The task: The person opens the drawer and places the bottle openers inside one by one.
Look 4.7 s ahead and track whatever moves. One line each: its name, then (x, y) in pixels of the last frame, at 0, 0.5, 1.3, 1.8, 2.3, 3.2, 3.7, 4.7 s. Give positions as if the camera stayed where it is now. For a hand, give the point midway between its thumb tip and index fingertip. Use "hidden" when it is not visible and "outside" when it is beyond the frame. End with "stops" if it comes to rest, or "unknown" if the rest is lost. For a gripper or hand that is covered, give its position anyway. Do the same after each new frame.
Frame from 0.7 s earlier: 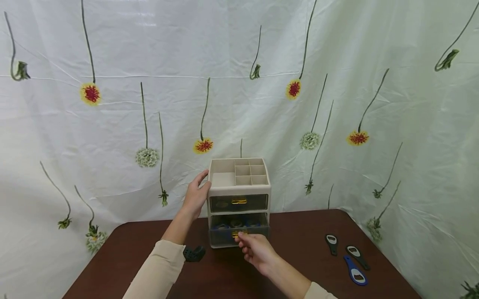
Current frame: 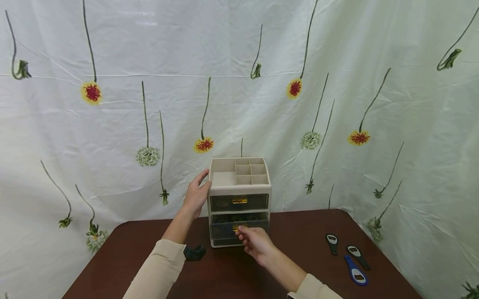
right hand: (228, 229) (227, 225) (227, 220) (226, 223) (228, 240) (227, 236) (227, 239) (228, 252)

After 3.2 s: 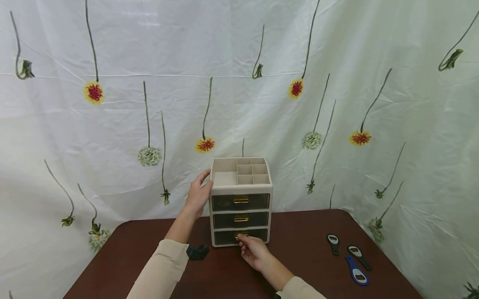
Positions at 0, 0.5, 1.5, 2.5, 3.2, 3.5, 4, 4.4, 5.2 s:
translucent drawer with gold handle: (241, 238) (241, 239) (242, 249) (242, 257) stops
right hand: (228, 236) (228, 239) (229, 252) (228, 264) (229, 270) (227, 277) (233, 258) (254, 232) (290, 227)

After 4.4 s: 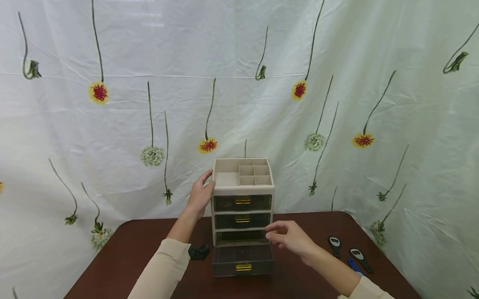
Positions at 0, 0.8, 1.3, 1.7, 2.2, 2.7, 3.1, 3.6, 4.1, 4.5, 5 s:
blue bottle opener: (355, 267) (355, 267) (355, 267) (355, 267) (357, 269) (352, 254) (330, 240) (303, 228) (270, 231) (240, 233) (227, 237)
right hand: (256, 233) (292, 229) (316, 238) (330, 254) (335, 259) (328, 246) (308, 231) (282, 222) (248, 225) (222, 229) (212, 231)

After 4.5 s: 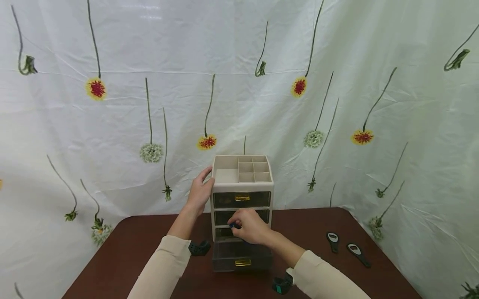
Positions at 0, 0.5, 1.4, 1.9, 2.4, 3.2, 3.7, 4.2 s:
blue bottle opener: (239, 230) (227, 234) (226, 249) stops
right hand: (222, 226) (212, 227) (228, 219) (257, 216) (289, 216) (326, 226) (334, 239) (337, 244)

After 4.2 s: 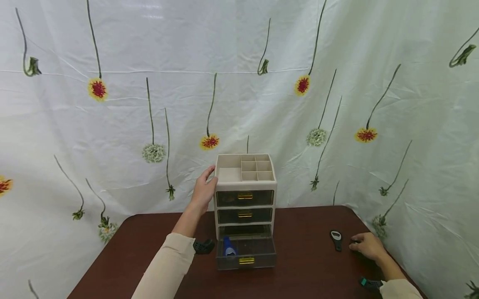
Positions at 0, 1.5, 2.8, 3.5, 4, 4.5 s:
black bottle opener: (361, 249) (317, 226) (279, 226) (248, 234) (243, 247) (243, 247)
right hand: (340, 242) (295, 222) (258, 223) (228, 231) (229, 230) (243, 227)

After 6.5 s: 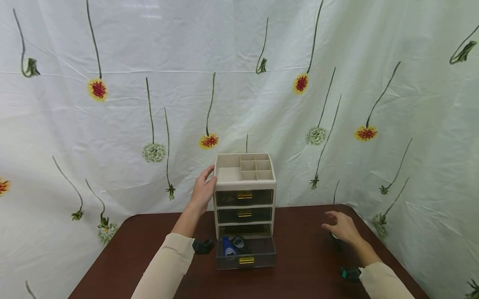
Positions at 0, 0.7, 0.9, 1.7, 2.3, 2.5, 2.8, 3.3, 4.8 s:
black bottle opener: (337, 240) (336, 236) (336, 235) (324, 229) (303, 226) (292, 227) (276, 228) (258, 232) (257, 243)
right hand: (314, 219) (322, 229) (322, 230) (307, 223) (284, 220) (273, 220) (258, 222) (241, 227) (235, 268)

